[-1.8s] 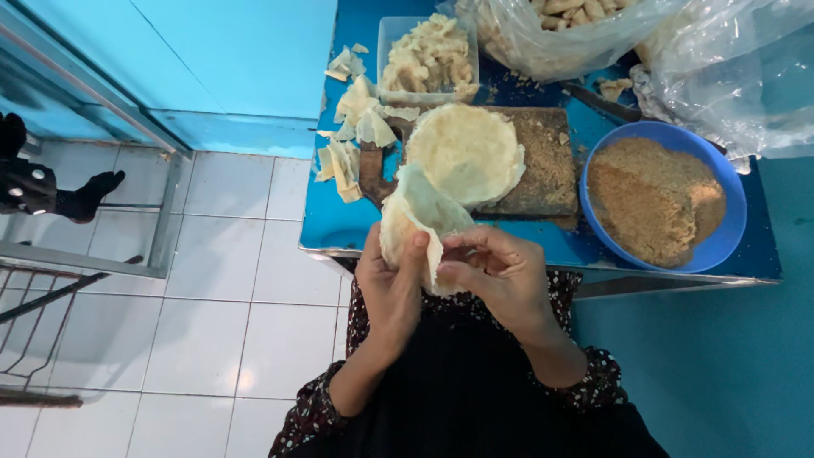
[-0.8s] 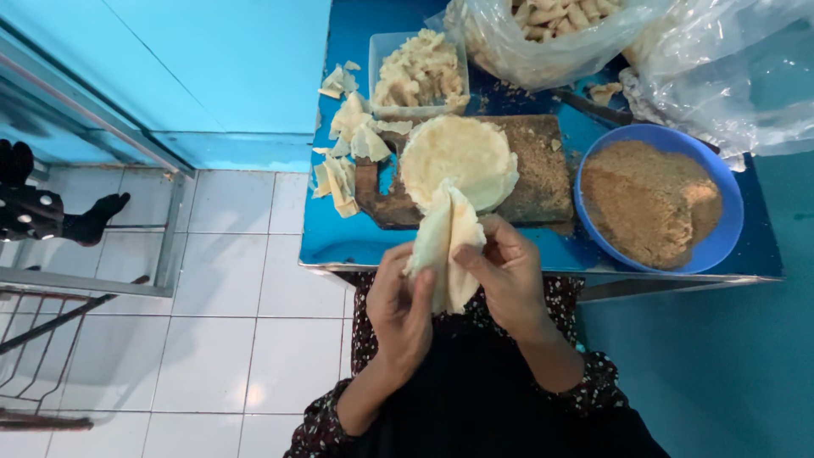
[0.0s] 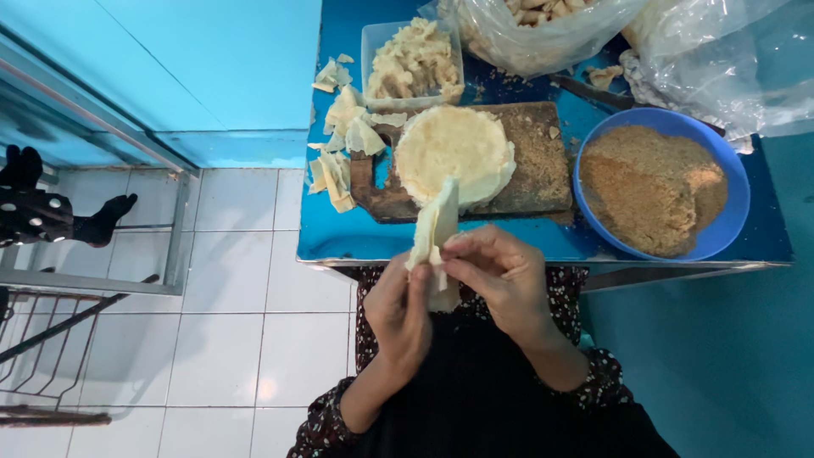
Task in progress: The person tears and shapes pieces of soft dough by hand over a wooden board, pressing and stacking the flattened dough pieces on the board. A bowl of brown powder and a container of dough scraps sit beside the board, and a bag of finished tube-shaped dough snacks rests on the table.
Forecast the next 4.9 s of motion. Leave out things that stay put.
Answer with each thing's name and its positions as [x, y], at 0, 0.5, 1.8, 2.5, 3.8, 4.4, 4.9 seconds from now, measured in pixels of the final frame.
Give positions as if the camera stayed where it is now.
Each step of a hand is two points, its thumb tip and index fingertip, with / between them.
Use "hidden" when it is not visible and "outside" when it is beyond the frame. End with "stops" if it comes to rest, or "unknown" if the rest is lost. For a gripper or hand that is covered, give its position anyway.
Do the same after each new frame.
bunch of thin round dough sheets: [432, 239] [423, 252] [392, 247] [305, 282] [387, 211] [402, 256] [417, 263]
thin pale dough sheet: hidden [449, 244] [448, 243] [611, 197] [454, 155] stops
thin pale dough sheet: hidden hidden hidden hidden hidden [445, 228] [450, 245]
left hand: [427, 266]/[427, 253] [401, 268]/[407, 247] [371, 251]/[381, 234] [238, 287]/[262, 267] [368, 240]/[376, 205] [381, 251]/[378, 225] [413, 275]/[417, 265]
right hand: [454, 266]/[457, 245] [451, 236]/[449, 214] [448, 246]/[448, 203] [644, 185]/[633, 161] [438, 238]/[428, 223] [483, 212]/[477, 201] [452, 258]/[436, 218]

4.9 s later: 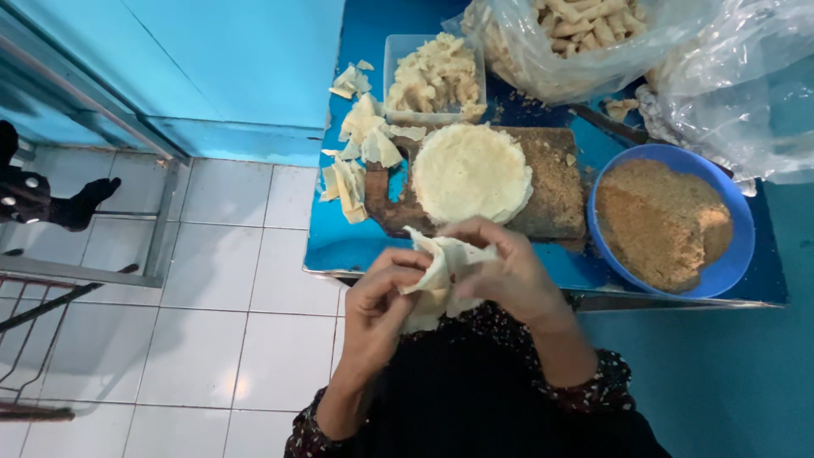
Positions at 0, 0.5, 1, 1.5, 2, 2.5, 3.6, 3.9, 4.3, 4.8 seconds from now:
bunch of thin round dough sheets: [426, 280] [433, 271] [417, 268] [433, 279] [442, 273] [430, 274] [445, 303] [460, 296] [429, 288] [394, 272]
thin pale dough sheet: [460, 265] [487, 266] [465, 278] [472, 258] [475, 272] [480, 274] [477, 290] [477, 307] [484, 281] [477, 290]
left hand: [421, 291]/[425, 282] [426, 278]/[421, 276] [398, 264]/[406, 253] [443, 315]/[443, 267] [445, 282]/[445, 253] [420, 275]/[428, 262] [431, 282]/[438, 271] [467, 307]/[461, 292] [409, 295]/[415, 281] [360, 298]/[365, 276]
right hand: [463, 278]/[448, 235] [494, 247]/[480, 231] [482, 269]/[489, 258] [461, 281]/[469, 268] [463, 271]/[475, 248] [472, 283]/[487, 254] [480, 297]/[486, 284] [474, 290]/[490, 273] [503, 281]/[505, 272] [511, 266]/[501, 257]

